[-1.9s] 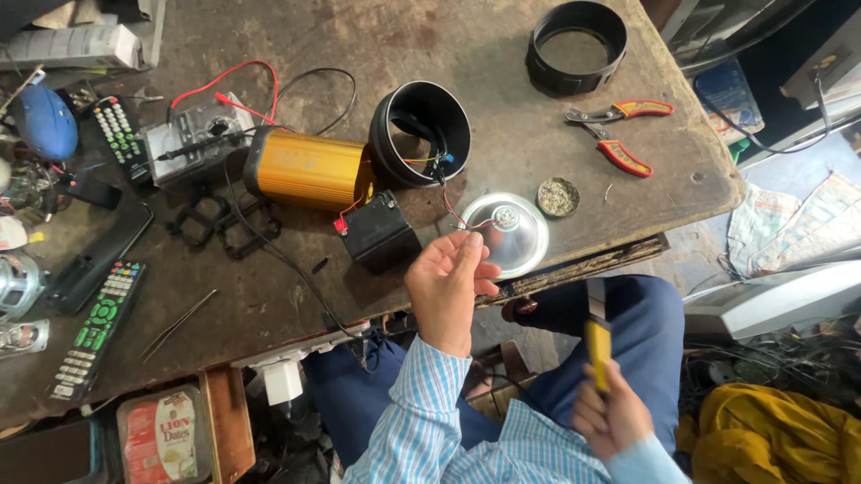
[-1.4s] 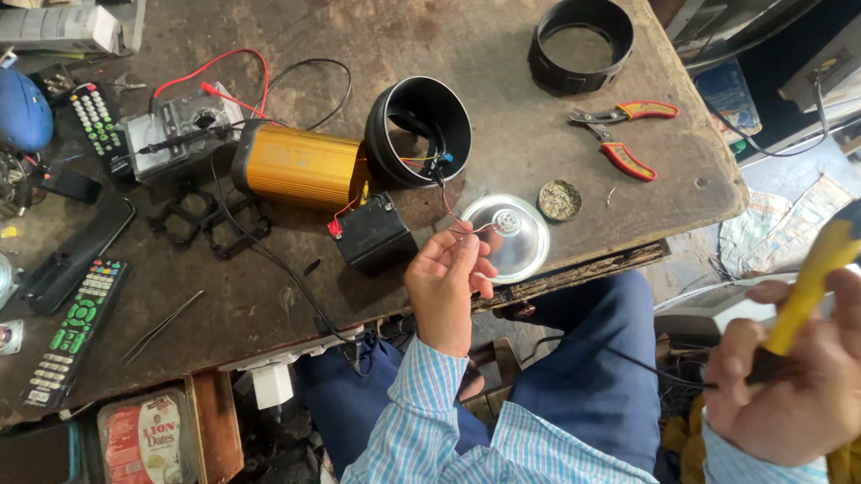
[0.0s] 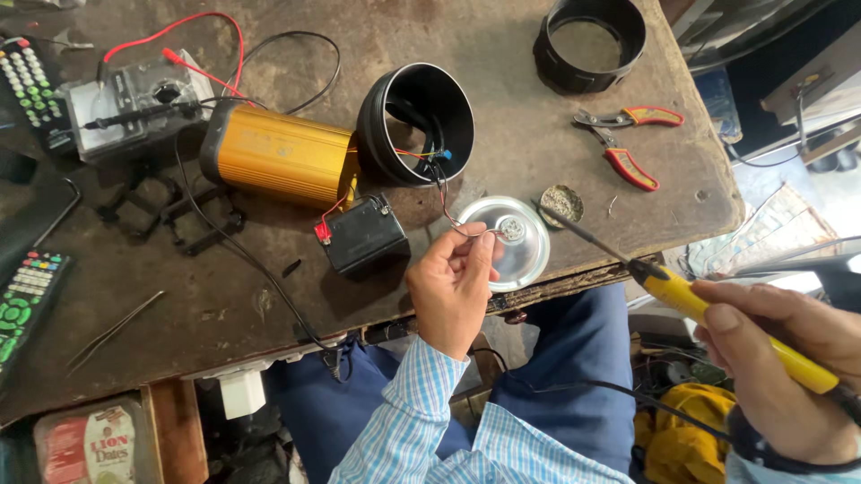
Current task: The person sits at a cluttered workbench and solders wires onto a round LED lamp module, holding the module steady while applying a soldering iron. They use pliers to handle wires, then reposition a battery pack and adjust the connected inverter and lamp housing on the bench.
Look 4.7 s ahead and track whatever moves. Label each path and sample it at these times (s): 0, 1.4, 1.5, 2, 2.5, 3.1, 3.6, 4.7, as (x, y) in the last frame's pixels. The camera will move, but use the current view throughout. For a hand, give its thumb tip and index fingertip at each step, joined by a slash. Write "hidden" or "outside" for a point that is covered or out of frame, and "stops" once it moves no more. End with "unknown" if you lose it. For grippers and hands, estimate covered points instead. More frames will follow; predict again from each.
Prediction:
yellow soldering iron: (686, 298) (643, 283) (647, 282) (781, 267) (784, 304) (741, 365) (732, 382) (725, 376)
thin black lamp wire: hidden hidden hidden (429, 235) (429, 235) (455, 213) (449, 187) (476, 239)
left hand: (490, 237)/(488, 227) (485, 235)/(486, 228) (486, 235)/(486, 229) (298, 360)/(296, 355) (429, 316)/(413, 295) (476, 232)/(460, 209) (469, 210)/(459, 198) (515, 313)/(521, 293)
right hand: (715, 307)/(706, 285) (662, 305)/(638, 284) (668, 303)/(644, 281) (800, 312)/(794, 301) (806, 355)/(799, 347) (797, 404)/(785, 393) (779, 416)/(774, 400) (818, 434)/(760, 388)

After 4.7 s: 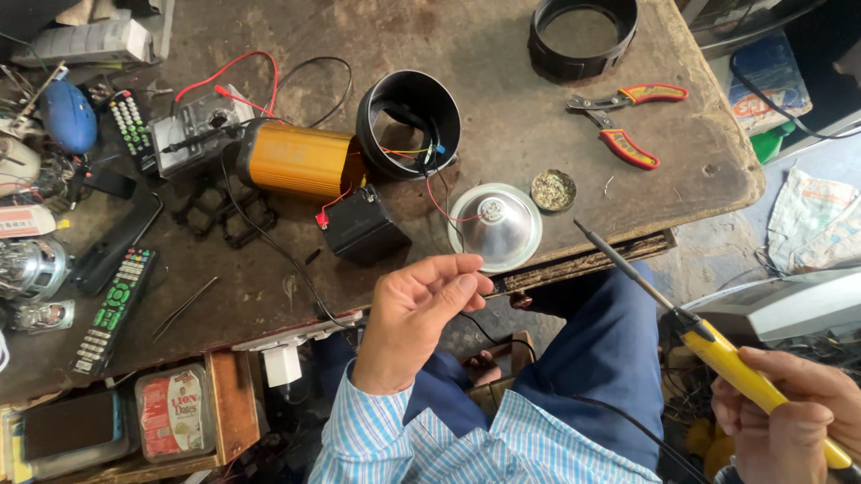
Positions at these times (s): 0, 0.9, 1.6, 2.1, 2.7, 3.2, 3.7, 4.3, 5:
yellow soldering iron: (713, 350) (680, 316) (675, 296) (657, 299) (642, 306) (710, 304) (710, 299) (659, 252) (641, 232)
thin black lamp wire: (449, 219) (439, 218) (424, 215) (450, 222) (429, 223) (443, 217) (408, 178) (423, 186) (423, 188)
left hand: (468, 279)/(481, 264) (460, 266)/(478, 253) (465, 264)/(451, 250) (452, 256)/(437, 254) (437, 255)/(445, 253) (457, 240)/(456, 231) (550, 161)/(550, 155) (537, 167)/(532, 173) (529, 169)/(529, 177)
right hand: (804, 406)/(757, 364) (718, 392)/(702, 351) (642, 352)/(652, 325) (639, 360)/(631, 327) (626, 383)/(616, 342) (707, 367)/(748, 305) (736, 333)/(743, 301) (666, 253)/(671, 232) (644, 239)/(643, 217)

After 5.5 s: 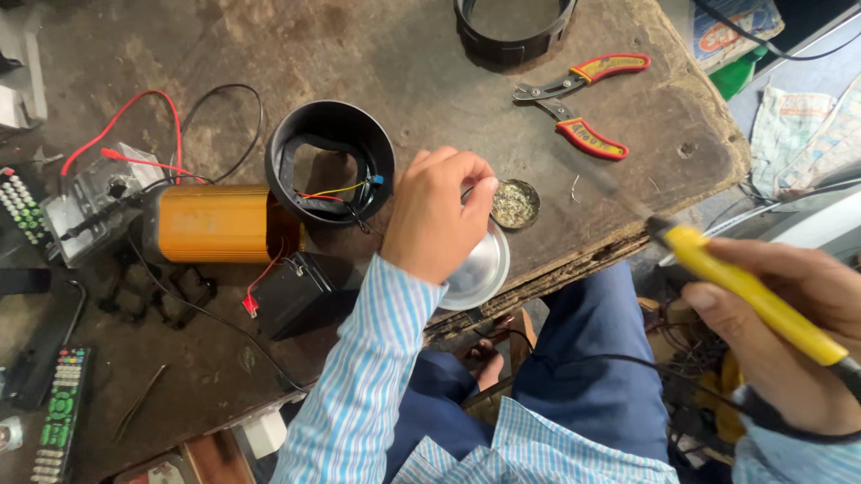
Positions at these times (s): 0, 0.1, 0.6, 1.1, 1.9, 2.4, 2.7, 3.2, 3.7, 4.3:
yellow soldering iron: (713, 266) (737, 250) (760, 267) (712, 242) (699, 228) (671, 388) (571, 426) (515, 400) (500, 398) (490, 385)
thin black lamp wire: (369, 230) (374, 235) (399, 261) (398, 261) (397, 261) (389, 279) stops
left hand: (490, 187)/(486, 187) (487, 209)/(484, 204) (443, 313)/(430, 304) (433, 315)/(421, 306) (432, 317)/(420, 308) (415, 331)/(406, 323) (400, 339)/(399, 329) stops
right hand: (692, 287)/(709, 251) (726, 294)/(763, 248) (780, 267)/(774, 252) (727, 250)/(721, 222) (727, 230)/(712, 206) (710, 411)/(700, 378) (583, 434)/(587, 403) (525, 412)/(529, 380) (508, 406)/(509, 376) (496, 393)/(489, 371)

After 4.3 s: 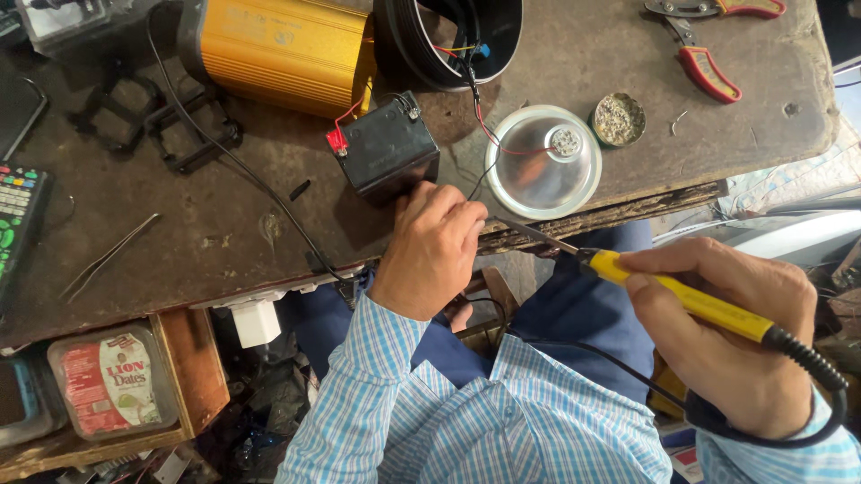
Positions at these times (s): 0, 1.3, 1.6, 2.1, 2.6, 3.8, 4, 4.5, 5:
yellow soldering iron: (632, 276) (637, 288) (637, 290) (635, 282) (651, 291) (701, 342) stops
thin black lamp wire: (491, 164) (491, 163) (491, 161) (495, 167) (493, 166) (535, 166) stops
left hand: (481, 226)/(480, 220) (483, 226)/(482, 223) (482, 227)/(483, 221) (484, 230)/(493, 212) (486, 232)/(494, 220) (536, 216)/(534, 205) (544, 215)/(542, 206) stops
right hand: (642, 283)/(633, 262) (654, 299)/(643, 276) (646, 298)/(639, 279) (645, 298)/(638, 277) (672, 309)/(665, 283) (713, 361)/(739, 331) (712, 358)/(740, 327) (709, 355)/(737, 323) (710, 359)/(741, 332)

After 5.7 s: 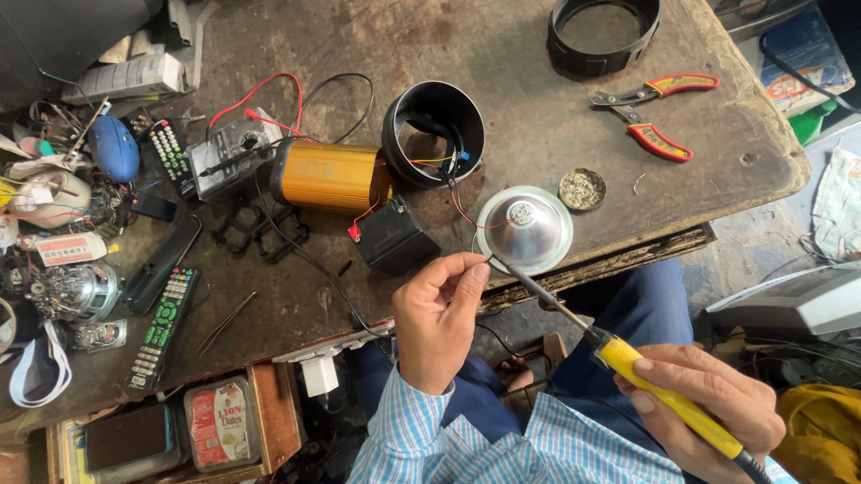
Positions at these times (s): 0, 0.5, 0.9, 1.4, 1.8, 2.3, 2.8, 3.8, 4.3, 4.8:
yellow soldering iron: (626, 362) (744, 290) (754, 269) (753, 268) (753, 257) (749, 248) (749, 320) (627, 370) stops
right hand: (630, 381)/(644, 352) (744, 310)/(756, 298) (759, 286)/(772, 264) (757, 284)/(771, 267) (755, 273)/(769, 256) (752, 261)/(762, 237) (756, 330)/(772, 315) (642, 385)/(656, 358) stops

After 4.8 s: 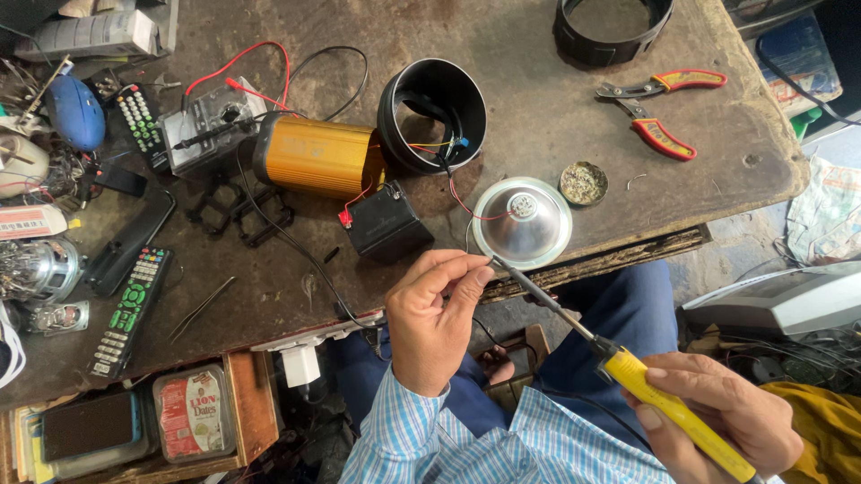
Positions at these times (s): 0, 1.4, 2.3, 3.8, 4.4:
yellow soldering iron: (630, 372) (680, 370) (619, 368) (549, 337) (644, 358)
left hand: (488, 270)/(485, 260) (480, 281)/(478, 266) (448, 273)/(448, 261) (463, 269)/(445, 269) (460, 271)/(442, 267)
right hand: (646, 391)/(664, 362) (697, 390)/(714, 364) (630, 378)/(644, 358) (559, 369)/(555, 333) (658, 386)/(659, 356)

